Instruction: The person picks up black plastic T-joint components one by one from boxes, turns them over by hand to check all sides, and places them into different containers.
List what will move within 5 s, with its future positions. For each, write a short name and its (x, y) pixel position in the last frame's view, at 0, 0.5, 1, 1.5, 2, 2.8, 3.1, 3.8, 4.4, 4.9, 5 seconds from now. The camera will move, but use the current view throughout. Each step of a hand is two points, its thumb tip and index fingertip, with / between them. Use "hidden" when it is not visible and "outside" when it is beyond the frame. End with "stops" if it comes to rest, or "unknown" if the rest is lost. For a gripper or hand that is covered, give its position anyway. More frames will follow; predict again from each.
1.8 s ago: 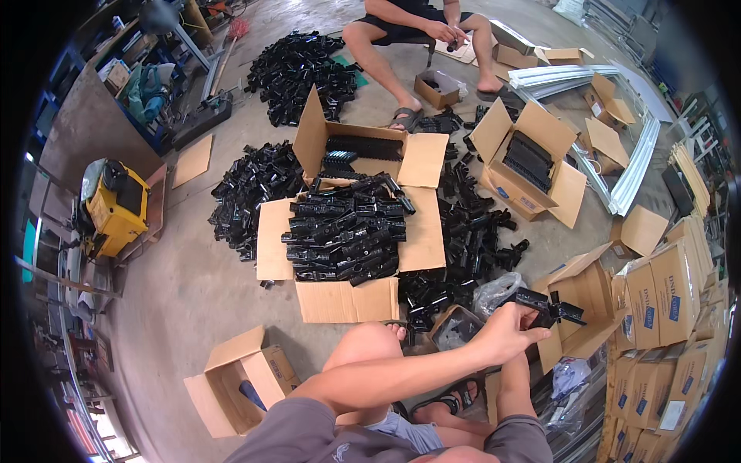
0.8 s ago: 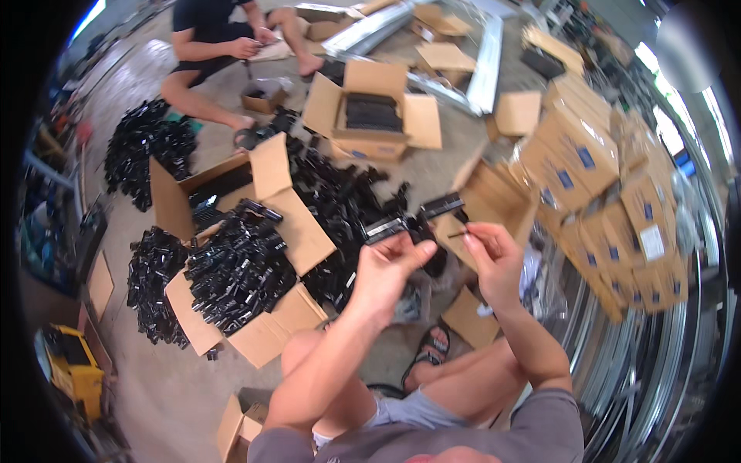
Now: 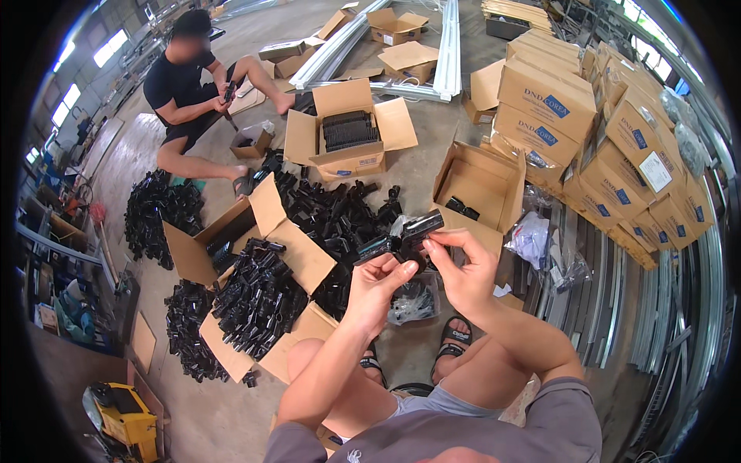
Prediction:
black T-joint assembly: (401, 240) (399, 238) (399, 243) (416, 240) (378, 234) (336, 219) (321, 208) (330, 211) (335, 211) stops
left hand: (415, 264)/(396, 277) (415, 257)/(413, 256) (416, 261)/(413, 253) (411, 252)/(402, 236) (367, 234)/(382, 231) (328, 228)/(333, 221) (322, 226)/(323, 220) (334, 230)/(326, 223) (343, 227)/(334, 218) stops
right hand: (428, 244)/(432, 237) (420, 246)/(417, 237) (422, 249)/(418, 240) (419, 241)/(411, 243) (414, 240)/(416, 240) (403, 302)/(405, 302) (379, 239)/(381, 236) (344, 219)/(346, 213) (350, 218)/(352, 209) stops

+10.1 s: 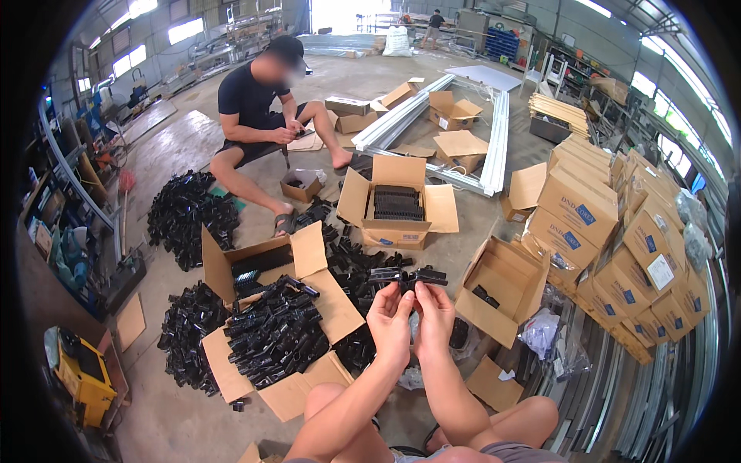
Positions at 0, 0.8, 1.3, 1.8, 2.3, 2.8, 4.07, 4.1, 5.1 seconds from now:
black T-joint assembly: (408, 278) (415, 278) (449, 299) (449, 317) (445, 310) (423, 298) (313, 282) (318, 286) (428, 314)
black T-joint half: (485, 296) (485, 296) (485, 296) (485, 296) (485, 296) (485, 296) (485, 296) (485, 296) (465, 294)
left hand: (409, 294)/(401, 284) (415, 294)/(405, 283) (441, 313)/(437, 298) (449, 335)/(449, 312) (437, 316)/(447, 308) (423, 310)/(420, 293) (303, 285)/(311, 280) (308, 287)/(314, 281) (432, 309)/(433, 300)
right hand: (418, 288)/(420, 281) (434, 286)/(435, 277) (467, 296)/(465, 282) (466, 320)/(468, 303) (457, 325)/(461, 311) (456, 325)/(456, 320) (501, 296)/(502, 297) (501, 297)/(502, 296) (489, 316)/(491, 294)

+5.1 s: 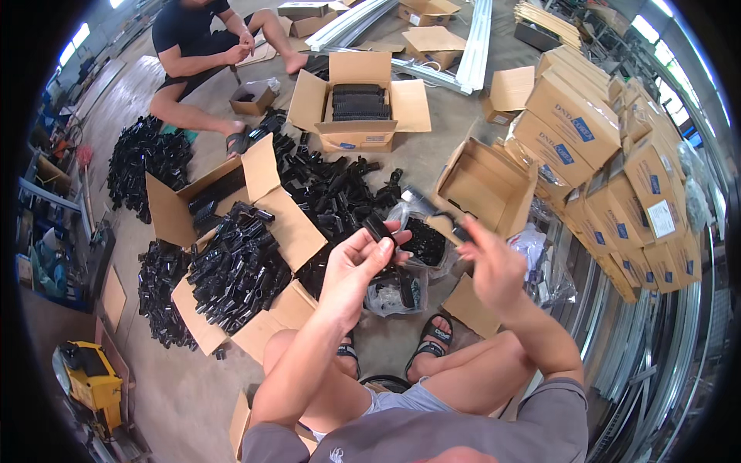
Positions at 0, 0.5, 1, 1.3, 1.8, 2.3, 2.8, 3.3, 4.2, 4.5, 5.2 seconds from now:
black T-joint assembly: (388, 245) (397, 261) (368, 244) (359, 234) (358, 235) (362, 240) (391, 247) (412, 274) (417, 259) (411, 269) (420, 268)
black T-joint half: (438, 215) (407, 265) hidden hidden hidden hidden hidden hidden hidden hidden hidden
small black bolt: hidden hidden hidden hidden hidden hidden (441, 221) (436, 264) hidden hidden hidden
left hand: (391, 241)/(394, 225) (392, 254)/(399, 237) (366, 241)/(366, 220) (356, 225)/(354, 209) (359, 228)/(359, 216) (362, 229)/(363, 219) (393, 247)/(396, 227) (409, 278)/(414, 246) (415, 273)/(414, 244) (416, 279)/(408, 251) (412, 268)/(419, 273)
right hand: (469, 245)/(471, 218) (420, 295)/(423, 275) (442, 257)/(444, 235) (429, 258)/(428, 257) (420, 247)/(427, 246) (426, 232)/(428, 234) (440, 227)/(436, 211) (437, 269)/(453, 263) (417, 273)/(424, 267) (415, 256)/(433, 270) (429, 255)/(432, 254)

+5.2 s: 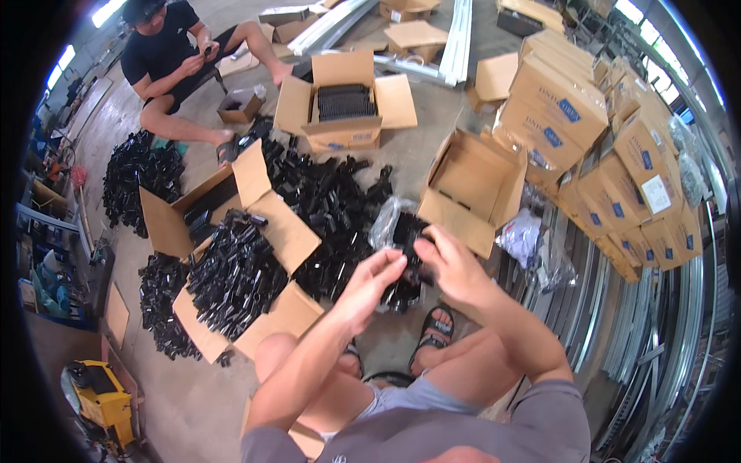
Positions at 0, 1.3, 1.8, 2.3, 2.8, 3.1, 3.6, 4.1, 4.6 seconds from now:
black T-joint assembly: (411, 257) (340, 231) (350, 228) (375, 231) (387, 241) (394, 244) stops
left hand: (403, 257)/(411, 262) (315, 214)/(338, 217) (333, 209)/(341, 220) (355, 223)/(358, 232) (373, 236)/(371, 238) (389, 252)/(375, 238) (397, 256)/(379, 240) (401, 260)/(382, 245) (401, 261)/(382, 247)
right hand: (418, 243)/(422, 242) (378, 291)/(379, 286) (382, 285)/(386, 281) (424, 221)/(424, 226) (422, 246)/(414, 231) (426, 254)/(423, 241) (413, 256)/(413, 245) stops

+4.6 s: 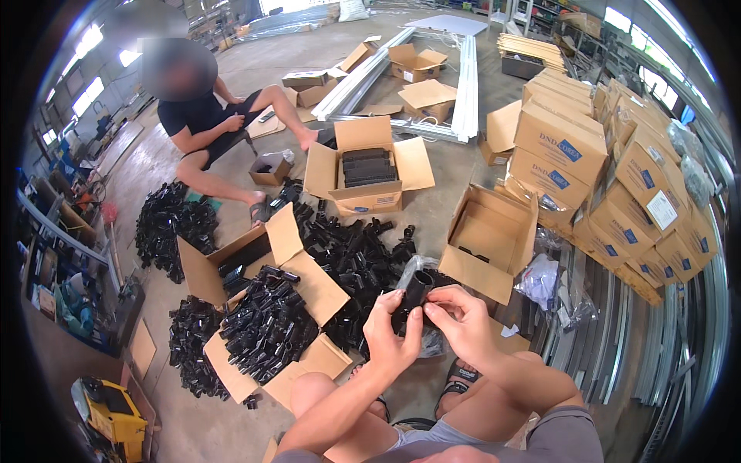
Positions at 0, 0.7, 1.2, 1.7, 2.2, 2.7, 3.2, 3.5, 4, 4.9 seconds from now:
black T-joint assembly: (415, 296) (415, 298) (419, 298) (418, 299) (418, 300) (420, 297) (422, 298) (423, 298) (411, 295) (438, 303)
left hand: (416, 312)/(399, 301) (417, 311)/(400, 301) (419, 311)/(403, 299) (421, 309)/(404, 299) (422, 311)/(406, 298) (424, 311)/(407, 299) (424, 310)/(408, 297) (425, 310)/(409, 297) (411, 298)/(399, 294) (436, 321)/(451, 322)
right hand: (427, 310)/(426, 301) (430, 307)/(431, 301) (431, 309)/(431, 303) (432, 307)/(433, 300) (433, 308)/(433, 299) (433, 309)/(432, 300) (434, 310)/(434, 301) (435, 309)/(433, 300) (427, 312)/(426, 298) (461, 295)/(458, 308)

